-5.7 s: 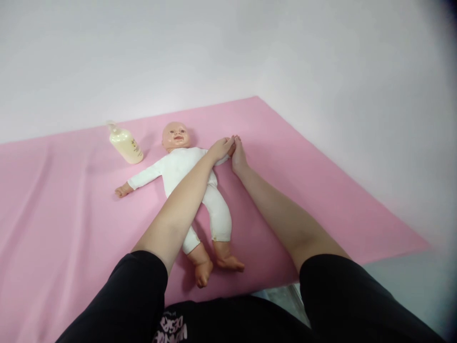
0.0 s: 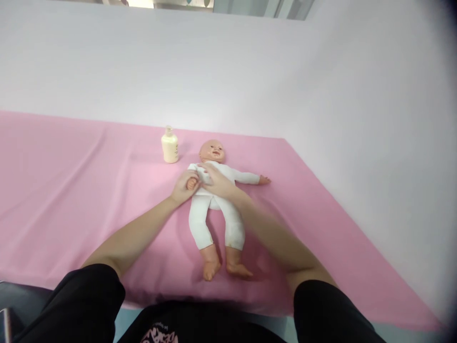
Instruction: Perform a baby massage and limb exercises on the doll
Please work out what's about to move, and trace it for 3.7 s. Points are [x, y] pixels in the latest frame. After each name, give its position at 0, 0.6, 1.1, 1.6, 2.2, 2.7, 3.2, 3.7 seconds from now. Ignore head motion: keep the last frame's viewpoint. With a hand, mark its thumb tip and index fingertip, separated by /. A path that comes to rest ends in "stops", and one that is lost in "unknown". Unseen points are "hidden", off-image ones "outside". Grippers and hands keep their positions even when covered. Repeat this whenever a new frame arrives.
left hand: [199, 182]/[197, 180] [207, 192]/[211, 191] [206, 185]/[202, 185] [210, 192]/[208, 192] [208, 190]/[210, 193] [208, 191]/[204, 183] [200, 179]/[195, 178] [184, 167]/[179, 168]
right hand: [203, 184]/[198, 167] [199, 189]/[190, 179] [199, 187]/[192, 174] [200, 191]/[189, 176] [199, 189]/[189, 176] [199, 189]/[190, 176] [200, 188]/[191, 173] [199, 187]/[191, 181]

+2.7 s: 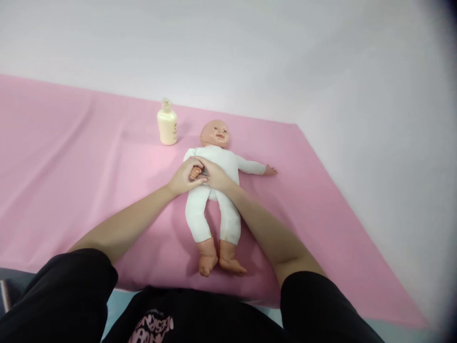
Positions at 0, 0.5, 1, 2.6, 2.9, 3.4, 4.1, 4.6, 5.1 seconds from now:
left hand: [206, 179]/[202, 169] [199, 165]/[193, 163] [181, 150]/[176, 151] [170, 156]/[168, 156] [196, 194]/[206, 200] [203, 211]/[219, 228] [209, 215]/[228, 228] [205, 218]/[229, 234] [211, 248]/[226, 232]
right hand: [197, 175]/[188, 160] [198, 175]/[189, 157] [197, 174]/[189, 167] [202, 227]/[190, 214] [206, 270]/[187, 233] [209, 277]/[201, 265] [221, 275]/[205, 257] [209, 270]/[202, 249] [214, 275]/[205, 244]

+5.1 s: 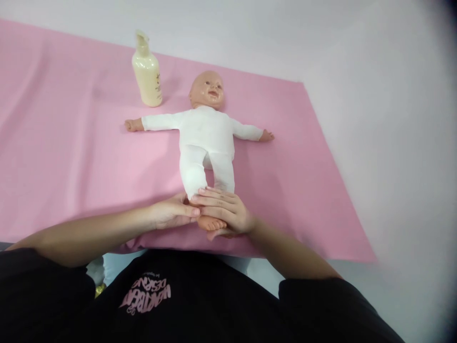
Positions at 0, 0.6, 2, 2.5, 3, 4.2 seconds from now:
right hand: [204, 236]/[195, 209] [204, 230]/[200, 220] [207, 228]/[197, 214] stops

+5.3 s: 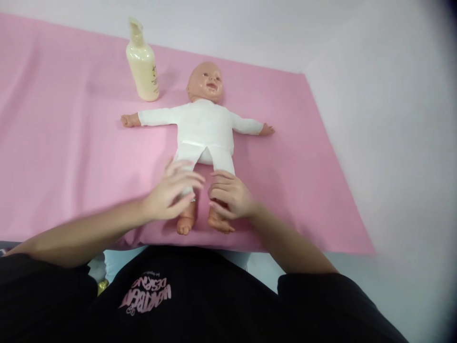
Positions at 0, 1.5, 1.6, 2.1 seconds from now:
left hand: [196, 198]/[197, 189] [198, 211]/[202, 214] stops
right hand: [209, 201]/[213, 204] [204, 208]/[210, 205] [205, 214]/[212, 206] [205, 220]/[210, 211]

